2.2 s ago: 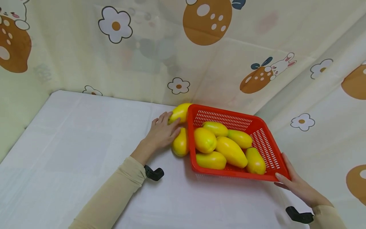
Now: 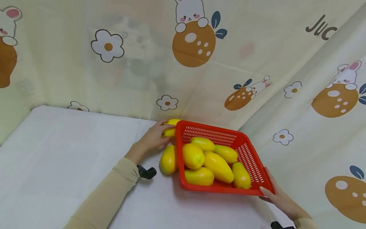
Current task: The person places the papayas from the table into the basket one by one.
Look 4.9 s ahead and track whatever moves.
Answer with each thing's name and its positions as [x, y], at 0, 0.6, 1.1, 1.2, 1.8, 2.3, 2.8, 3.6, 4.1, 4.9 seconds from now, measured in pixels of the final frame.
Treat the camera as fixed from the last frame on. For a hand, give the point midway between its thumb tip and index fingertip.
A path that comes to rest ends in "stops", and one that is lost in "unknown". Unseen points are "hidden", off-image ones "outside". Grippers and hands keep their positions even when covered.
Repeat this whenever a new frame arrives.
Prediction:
large yellow papaya: [171, 128] [164, 131] [153, 135] [151, 136] [144, 145] [147, 144] [148, 145] [152, 139] [157, 132] [176, 119]
left hand: [178, 132] [169, 130] [158, 131] [156, 131] [157, 136] [160, 138] [160, 140] [163, 134] [167, 129] [182, 122]

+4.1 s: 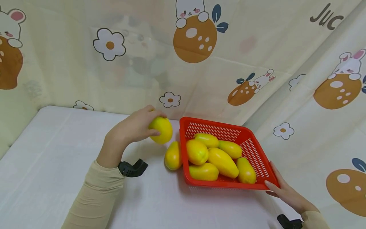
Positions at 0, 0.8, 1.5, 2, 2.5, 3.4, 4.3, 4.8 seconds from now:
large yellow papaya: [160, 129] [179, 116] [204, 135] [207, 148] [208, 157] [214, 155] [216, 154] [216, 152]
left hand: [170, 126] [185, 118] [210, 141] [214, 152] [216, 158] [218, 160] [218, 165] [221, 161]

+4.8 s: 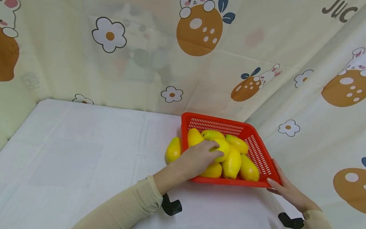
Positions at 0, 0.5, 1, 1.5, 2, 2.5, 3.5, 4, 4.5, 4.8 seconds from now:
yellow-orange papaya: [174, 151] [174, 151] [174, 151] [174, 151] [174, 151] [173, 152] [173, 151] [166, 150] [161, 149] [160, 149]
left hand: [223, 158] [224, 157] [219, 152] [196, 119] [182, 123] [186, 145] [186, 146] [179, 147] [175, 148] [172, 148]

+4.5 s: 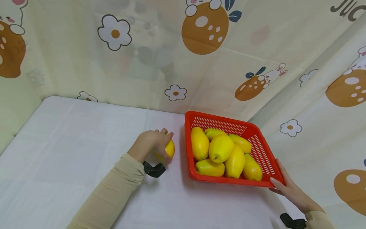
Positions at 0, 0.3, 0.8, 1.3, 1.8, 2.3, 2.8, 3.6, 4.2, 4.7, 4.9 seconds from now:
yellow-orange papaya: [167, 148] [166, 148] [166, 145] [164, 137] [161, 124] [163, 111] [169, 101] [190, 112] [205, 136] [206, 142] [206, 143]
left hand: [178, 147] [176, 146] [175, 144] [174, 135] [172, 123] [172, 110] [179, 99] [199, 111] [215, 140] [216, 145] [214, 145]

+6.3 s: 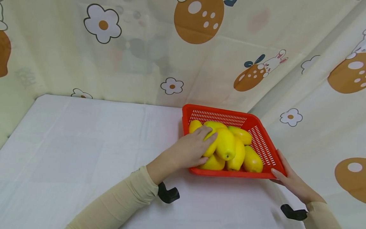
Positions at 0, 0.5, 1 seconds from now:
yellow-orange papaya: [209, 142] [210, 144] [210, 149]
left hand: [218, 146] [218, 150] [219, 154]

